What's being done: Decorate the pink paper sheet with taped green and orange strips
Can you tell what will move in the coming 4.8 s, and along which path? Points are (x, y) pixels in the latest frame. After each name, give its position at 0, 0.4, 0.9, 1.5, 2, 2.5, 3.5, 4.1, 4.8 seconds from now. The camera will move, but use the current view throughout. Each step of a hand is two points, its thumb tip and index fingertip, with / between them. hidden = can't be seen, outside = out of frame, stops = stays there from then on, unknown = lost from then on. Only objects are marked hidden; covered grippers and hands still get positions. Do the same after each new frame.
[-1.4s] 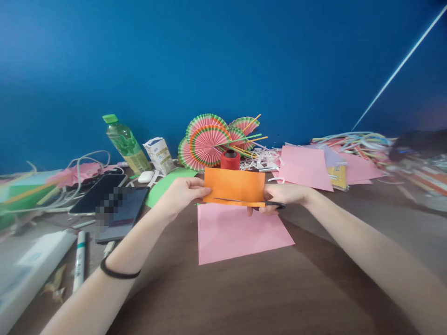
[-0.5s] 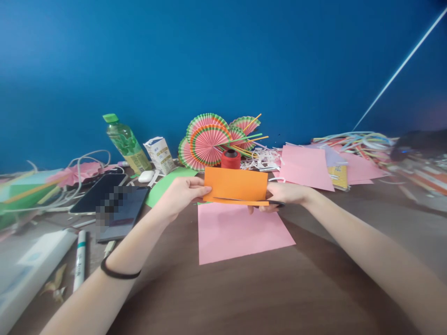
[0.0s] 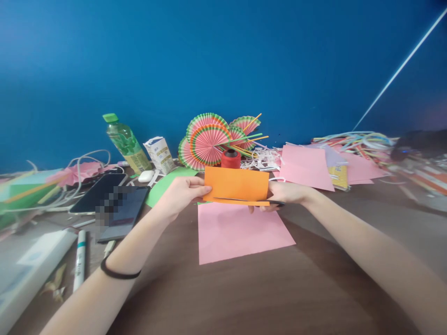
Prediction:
orange paper sheet: (236, 184) (236, 184) (241, 185) (240, 187) (239, 187) (239, 189) (239, 190) (218, 169) (205, 160)
black-handled scissors: (254, 202) (254, 202) (253, 203) (253, 204) (252, 204) (250, 205) (248, 207) (252, 195) (249, 181)
left hand: (213, 190)/(213, 189) (213, 189)/(214, 189) (217, 191)/(217, 192) (220, 192)/(219, 193) (219, 192)/(218, 193) (221, 194)/(220, 195) (222, 195)/(220, 195) (203, 180)/(202, 177) (194, 177)/(191, 176)
right hand: (260, 211)/(250, 213) (261, 211)/(248, 213) (256, 207)/(248, 215) (256, 211)/(245, 216) (253, 211)/(249, 217) (251, 212)/(248, 215) (253, 215)/(246, 213) (255, 196)/(251, 193) (245, 191)/(244, 185)

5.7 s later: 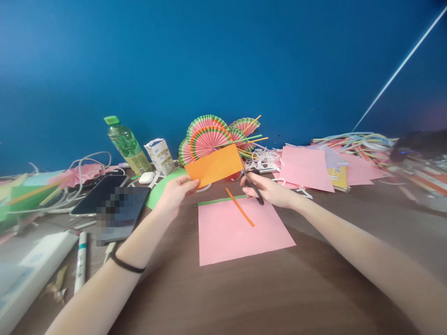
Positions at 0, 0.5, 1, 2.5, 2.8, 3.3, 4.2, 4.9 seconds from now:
orange paper sheet: (214, 166) (214, 166) (214, 167) (215, 168) (216, 169) (219, 172) (219, 172) (204, 165)
left hand: (202, 182)/(200, 180) (201, 181)/(200, 181) (202, 182)/(201, 182) (203, 183)/(204, 178) (206, 185)/(205, 179) (209, 188)/(208, 182) (209, 187)/(208, 183) (194, 180)/(191, 174)
right hand: (243, 190)/(243, 188) (243, 191)/(245, 188) (245, 185)/(247, 188) (244, 186)/(247, 188) (245, 185)/(247, 188) (244, 184)/(247, 187) (244, 184)/(248, 188) (246, 179)/(243, 181)

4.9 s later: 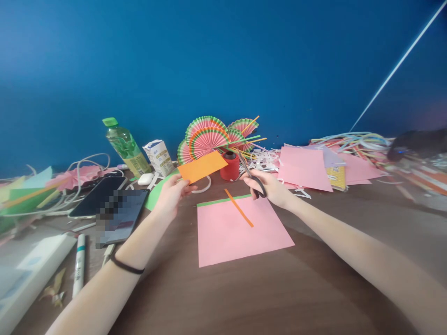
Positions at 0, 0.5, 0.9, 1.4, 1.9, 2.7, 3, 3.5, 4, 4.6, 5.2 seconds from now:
orange paper sheet: (203, 167) (180, 176) stops
black-handled scissors: (251, 178) (252, 203) (248, 207) (249, 212) (260, 182) (271, 181) stops
long orange paper strip: (239, 207) (239, 207) (239, 207) (239, 207) (239, 207) (242, 225) (246, 213) (238, 205) stops
short orange paper strip: hidden hidden hidden (210, 198) (205, 188) (220, 212) (219, 207) (214, 205) stops
pink paper sheet with green edge: (241, 230) (241, 230) (241, 230) (241, 230) (241, 230) (243, 251) stops
left hand: (192, 181)/(189, 176) (180, 179)/(168, 166) (200, 185)/(204, 184) (208, 186)/(215, 193) (205, 192)/(204, 188) (216, 212)/(220, 212) (216, 210)/(218, 209) (213, 204)/(211, 206) (214, 204)/(210, 208) (209, 205)/(217, 205) (210, 204)/(217, 205)
right hand: (244, 180)/(242, 182) (243, 206)/(233, 190) (246, 218)/(237, 217) (253, 227)/(240, 220) (273, 188)/(261, 184) (238, 222)/(241, 209) (240, 211)/(237, 209) (242, 204)/(239, 206) (242, 202)/(249, 202) stops

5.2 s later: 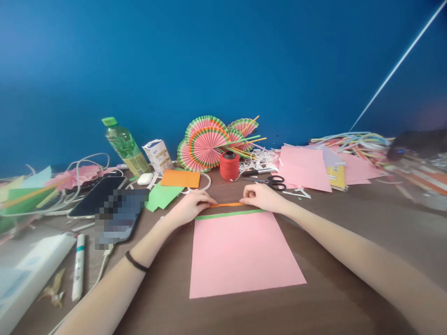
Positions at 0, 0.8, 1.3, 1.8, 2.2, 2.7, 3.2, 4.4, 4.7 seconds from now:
white tape roll: (200, 182) (200, 182) (200, 182) (200, 182) (200, 182) (200, 182) (200, 182) (209, 173) (219, 184)
left hand: (210, 204)/(217, 205) (202, 195)/(208, 195) (202, 198)/(206, 197) (201, 196)/(205, 196) (200, 195)/(205, 195) (195, 189)/(200, 190) (190, 188)/(196, 187) (203, 182)/(206, 182) (214, 190)/(218, 190)
right hand: (240, 200)/(248, 202) (244, 195)/(247, 196) (243, 203)/(247, 200) (245, 202)/(247, 202) (245, 202)/(247, 203) (245, 202)/(247, 202) (244, 192)/(244, 195) (247, 182)/(239, 176) (240, 195)/(228, 178)

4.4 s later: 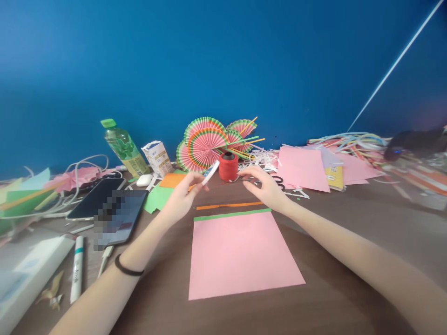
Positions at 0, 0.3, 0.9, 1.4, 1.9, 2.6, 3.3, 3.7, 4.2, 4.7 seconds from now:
white tape roll: (208, 174) (218, 185) (215, 188) (212, 191) (212, 191) (210, 190) (208, 186) (207, 186) (183, 193) (182, 193)
piece of white tape: hidden hidden hidden hidden (226, 195) (223, 195) (215, 198) (214, 198) (215, 204) (221, 202)
left hand: (202, 184)/(205, 183) (213, 191)/(217, 192) (217, 199)/(226, 184) (217, 201)/(224, 191) (215, 198)/(225, 190) (209, 192)/(212, 200) (208, 189)/(215, 193) (206, 188)/(212, 190) (193, 197)/(194, 198) (211, 196)/(215, 198)
right hand: (246, 183)/(238, 177) (239, 196)/(226, 180) (238, 198)/(223, 184) (233, 199)/(235, 196) (233, 196)/(239, 196) (234, 201)/(238, 202) (232, 212)/(223, 213) (230, 218)/(222, 220) (230, 207)/(232, 207) (231, 195)/(237, 196)

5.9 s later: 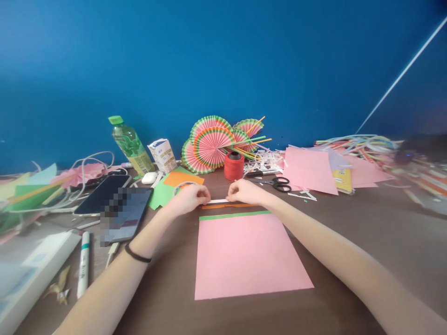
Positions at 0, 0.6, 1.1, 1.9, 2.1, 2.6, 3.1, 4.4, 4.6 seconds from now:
piece of white tape: (219, 201) (219, 204) (219, 205) (220, 205) (219, 205) (219, 204) (219, 203) (223, 182) (223, 182)
right hand: (227, 201)/(231, 202) (229, 204)/(233, 205) (230, 205)/(233, 207) (231, 206)/(234, 207) (231, 205)/(233, 207) (230, 205)/(233, 207) (228, 204)/(234, 205) (228, 183)/(229, 186) (228, 184)/(230, 186)

